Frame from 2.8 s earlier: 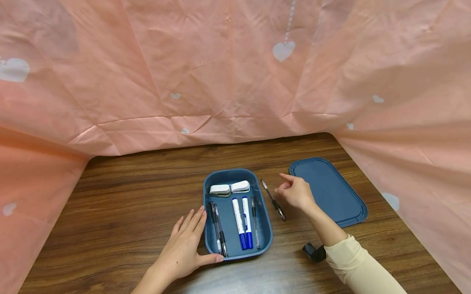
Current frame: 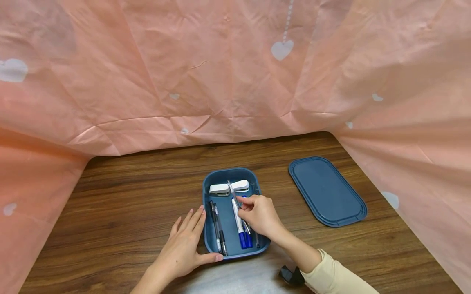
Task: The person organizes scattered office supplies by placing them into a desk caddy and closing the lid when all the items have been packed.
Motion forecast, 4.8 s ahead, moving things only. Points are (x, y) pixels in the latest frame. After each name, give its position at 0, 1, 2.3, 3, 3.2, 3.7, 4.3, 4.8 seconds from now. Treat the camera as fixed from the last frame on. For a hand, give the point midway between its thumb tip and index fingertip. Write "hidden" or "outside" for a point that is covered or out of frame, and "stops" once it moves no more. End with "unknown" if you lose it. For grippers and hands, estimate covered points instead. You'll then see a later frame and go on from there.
clear pen with black grip: (239, 207) (232, 225) stops
right hand: (242, 205) (233, 222) (232, 222) (231, 220) (231, 220) (232, 215) (237, 192) (251, 170)

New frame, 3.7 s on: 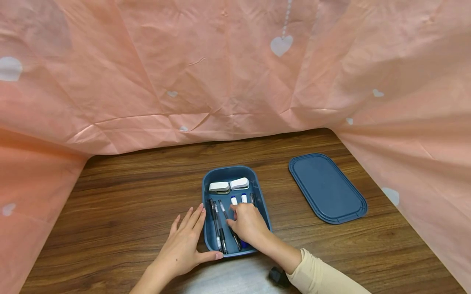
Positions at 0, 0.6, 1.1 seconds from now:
right hand: (232, 214) (237, 190) (250, 168)

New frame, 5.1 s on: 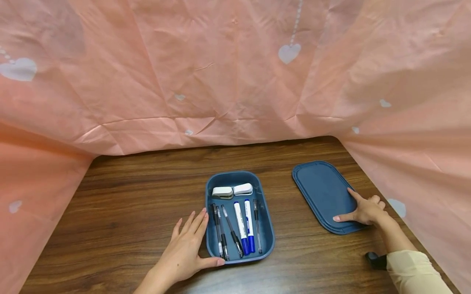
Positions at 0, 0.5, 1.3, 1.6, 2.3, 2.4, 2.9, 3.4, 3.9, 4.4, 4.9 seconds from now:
blue plastic lid: (330, 197) (332, 197) (332, 195) (331, 192) (338, 181) (335, 179) (324, 162) (318, 169) (320, 156) (322, 166) (304, 165)
right hand: (347, 202) (349, 203) (350, 200) (350, 197) (353, 186) (351, 184) (343, 166) (342, 163) (333, 170) (319, 174) (304, 180)

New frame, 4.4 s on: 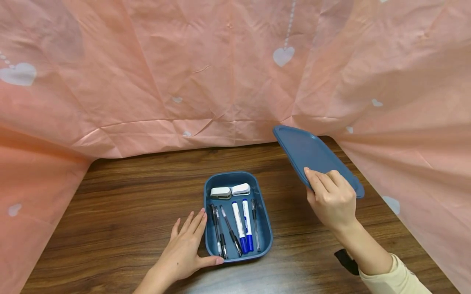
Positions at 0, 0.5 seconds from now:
blue plastic lid: (316, 164) (299, 164)
right hand: (314, 172) (299, 178)

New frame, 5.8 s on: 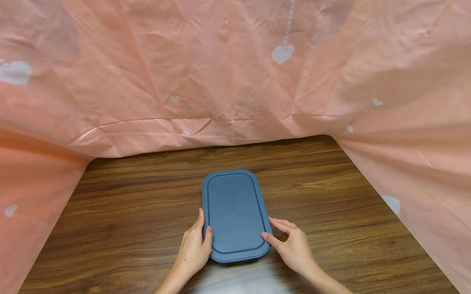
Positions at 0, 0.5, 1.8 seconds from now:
right hand: (269, 225) (268, 229) (269, 209)

